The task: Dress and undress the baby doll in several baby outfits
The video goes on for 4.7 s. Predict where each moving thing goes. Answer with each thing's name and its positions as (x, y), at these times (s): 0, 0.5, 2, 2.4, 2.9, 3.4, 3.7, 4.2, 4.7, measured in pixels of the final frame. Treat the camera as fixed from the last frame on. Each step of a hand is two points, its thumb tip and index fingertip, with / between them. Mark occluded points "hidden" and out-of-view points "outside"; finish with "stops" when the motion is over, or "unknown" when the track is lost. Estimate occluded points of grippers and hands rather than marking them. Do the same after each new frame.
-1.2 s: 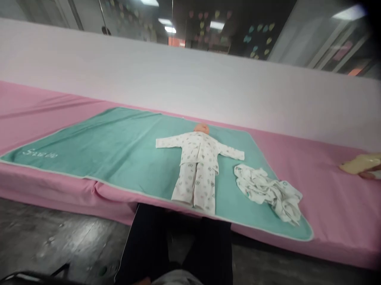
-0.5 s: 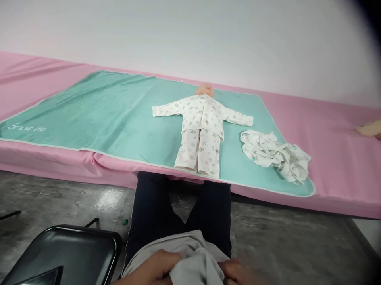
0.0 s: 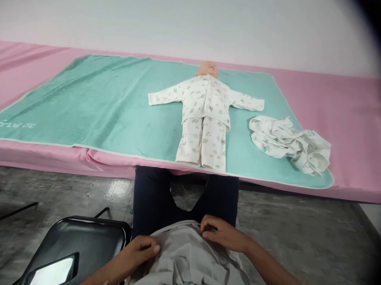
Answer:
white printed baby shirt: (206, 97) (206, 97) (206, 97) (203, 104) (204, 106) (200, 107) (200, 108) (204, 92) (205, 91)
left hand: (156, 251)/(150, 271) (174, 184)/(173, 185) (192, 175)/(198, 173) (200, 78)/(207, 74) (204, 79)/(210, 74) (200, 84)/(208, 85) (200, 85)/(208, 86) (198, 95)/(207, 94) (199, 97)/(205, 98)
right hand: (206, 247)/(207, 249) (201, 185)/(202, 186) (222, 101)/(219, 108) (205, 75)/(210, 79) (214, 73)/(212, 80) (204, 87)/(206, 93) (208, 85)/(208, 96) (202, 100)/(205, 105) (204, 103)/(209, 109)

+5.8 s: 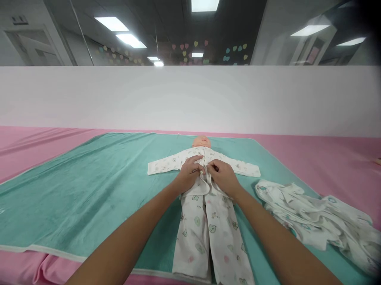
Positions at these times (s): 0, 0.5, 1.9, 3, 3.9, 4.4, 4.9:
white printed baby shirt: (203, 165) (176, 168) (175, 169) (180, 167) (240, 173) (239, 176) (240, 177)
baby doll with white cloth body: (202, 162) (202, 162) (202, 160) (208, 160) (201, 156) (195, 158) (191, 158)
left hand: (197, 172)/(205, 176) (147, 159)/(151, 159) (166, 159)/(168, 158) (169, 160)/(173, 157) (218, 167)/(223, 157) (228, 164)/(227, 164) (226, 161)/(224, 158)
right hand: (210, 167)/(213, 174) (254, 169)/(256, 174) (184, 159)/(184, 153) (231, 161)/(229, 156) (269, 164)/(271, 169) (275, 165)/(274, 169) unknown

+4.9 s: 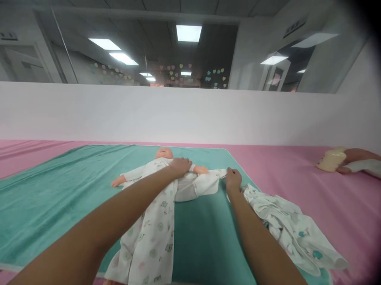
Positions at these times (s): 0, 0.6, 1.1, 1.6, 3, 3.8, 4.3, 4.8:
white printed baby pants: (152, 228) (151, 210) (151, 203) (149, 214) (153, 234) (159, 261) (155, 252) (156, 249)
left hand: (188, 170)/(188, 167) (149, 171)/(149, 165) (145, 181)/(148, 170) (142, 181)/(134, 185) (134, 221)/(135, 215) outside/(147, 256) (140, 274)/(149, 252) unknown

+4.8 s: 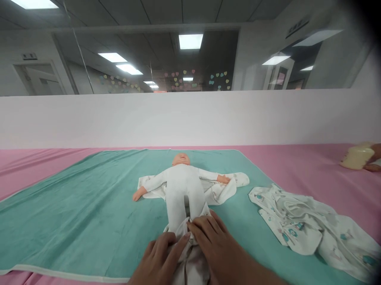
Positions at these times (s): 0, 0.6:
right hand: (195, 263)/(188, 227) (198, 257)/(194, 238)

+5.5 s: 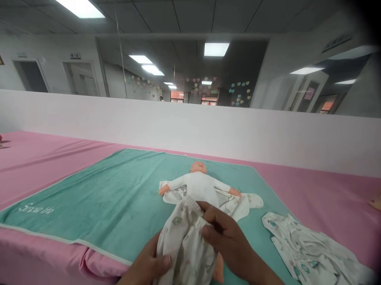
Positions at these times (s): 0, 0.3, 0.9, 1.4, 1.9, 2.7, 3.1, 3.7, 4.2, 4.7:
white printed baby pants: (187, 244) (192, 258) outside outside outside (213, 284) outside outside outside outside
left hand: (173, 255)/(185, 227) (182, 255)/(184, 208) outside (160, 249)/(150, 277) (167, 254)/(156, 265) (192, 234)/(188, 229) outside/(217, 246) (189, 261)/(195, 243) (183, 280)/(204, 273) outside
right hand: (203, 228)/(211, 233) (227, 271)/(238, 273) (244, 272)/(245, 276) (264, 268)/outside (260, 253)/(287, 284) (242, 220)/(260, 245) outside/(219, 246) (213, 281)/(206, 265) outside/(213, 281) outside

